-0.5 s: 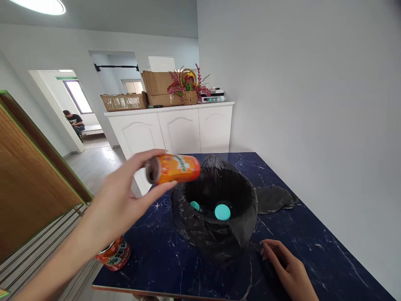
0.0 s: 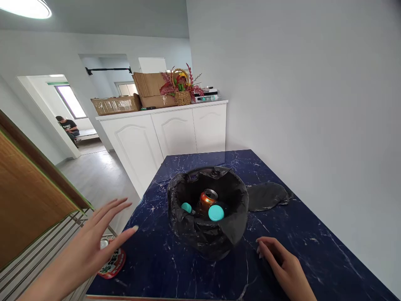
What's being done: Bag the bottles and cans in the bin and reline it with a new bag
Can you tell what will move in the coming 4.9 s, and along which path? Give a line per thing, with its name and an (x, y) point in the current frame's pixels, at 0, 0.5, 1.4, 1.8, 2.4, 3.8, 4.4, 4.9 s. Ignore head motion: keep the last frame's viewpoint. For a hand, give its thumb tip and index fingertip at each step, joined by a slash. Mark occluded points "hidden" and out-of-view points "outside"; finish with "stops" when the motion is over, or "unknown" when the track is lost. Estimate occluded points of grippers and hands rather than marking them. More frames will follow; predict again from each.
orange soda can: (112, 261) (115, 217) (208, 198) (208, 198) (208, 198) hidden hidden hidden
black trash bag with bottles and cans: (209, 214) (209, 214) (209, 214) (205, 218) (206, 212) (202, 183) (205, 173) (209, 169)
left hand: (132, 231)/(132, 203) (109, 223)/(100, 195) (169, 183)/(170, 185) (175, 193)/(166, 207) (165, 164)/(162, 174) (146, 150)/(138, 164) (173, 138)/(168, 146) (179, 130)/(179, 142)
right hand: (261, 244)/(257, 245) (259, 245)/(258, 244) (255, 234)/(249, 233) (245, 191)/(251, 209) (242, 181)/(239, 197) (250, 140)/(264, 148) (242, 140)/(252, 143) (242, 137)/(238, 139)

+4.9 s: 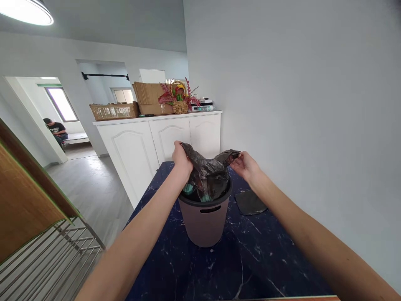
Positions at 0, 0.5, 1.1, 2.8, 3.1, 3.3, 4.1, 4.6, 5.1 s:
black trash bag with bottles and cans: (207, 175) (203, 173) (204, 168) (85, 286) (117, 286) (141, 288) (168, 284) stops
right hand: (237, 146)/(233, 148) (229, 144)/(232, 147) (232, 130)/(238, 133) (211, 180)/(223, 198) (232, 203)/(245, 231) (240, 219)/(245, 239) (250, 235)/(252, 260) (263, 249)/(265, 268) (255, 256)/(253, 256)

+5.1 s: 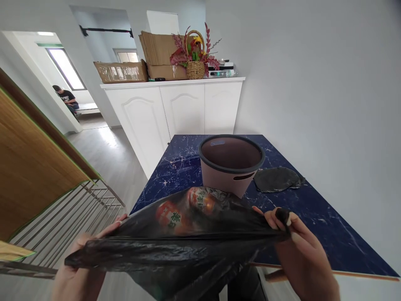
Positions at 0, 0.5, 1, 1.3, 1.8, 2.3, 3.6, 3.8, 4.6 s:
black trash bag with bottles and cans: (191, 241) (197, 245) (198, 248) (198, 244) (195, 244) (196, 245) (194, 250) (195, 250) (192, 257)
right hand: (291, 227)/(284, 227) (266, 221)/(264, 202) (271, 220)/(265, 232) (215, 247)/(203, 255) (204, 246)/(201, 252) (210, 231)/(205, 244) (194, 214)/(171, 234) (193, 219)/(189, 247) (200, 236)/(182, 223)

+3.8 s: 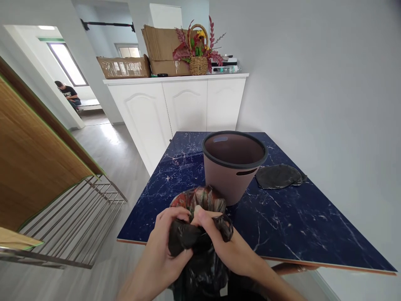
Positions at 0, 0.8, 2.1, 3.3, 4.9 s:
black trash bag with bottles and cans: (199, 239) (196, 246) (192, 242) (330, 203) (330, 206)
left hand: (187, 240)/(188, 218) (186, 228)/(194, 224) (164, 215)/(164, 221) (184, 198)/(187, 207) (186, 203)/(187, 211)
right hand: (197, 210)/(193, 237) (204, 227)/(186, 214) (212, 242)/(206, 229) (359, 199)/(365, 206) (251, 189)/(254, 182)

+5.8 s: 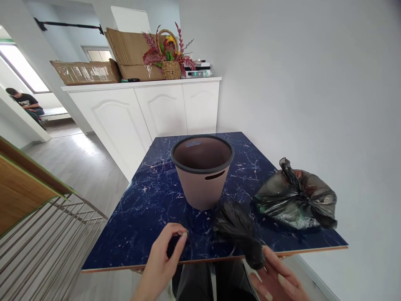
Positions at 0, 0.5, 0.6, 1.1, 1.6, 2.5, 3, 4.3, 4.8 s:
empty black trash bag: (253, 224) outside outside outside outside (158, 278) (155, 270) (152, 273) (182, 275)
left hand: (185, 235)/(187, 235) (210, 286)/(206, 263) (209, 300)/(205, 289) outside outside/(145, 292) (114, 203)/(106, 187) (190, 248)/(183, 252) unknown

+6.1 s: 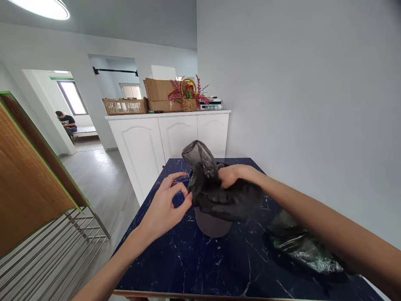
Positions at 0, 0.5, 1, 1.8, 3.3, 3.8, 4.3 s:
empty black trash bag: (218, 188) (221, 180) (209, 176) (217, 191) (215, 196) stops
left hand: (192, 193)/(187, 202) (183, 181)/(178, 191) (178, 184)/(171, 193) (181, 211)/(183, 220) (208, 228)/(193, 189) (182, 214)/(180, 204) (180, 213)/(180, 209)

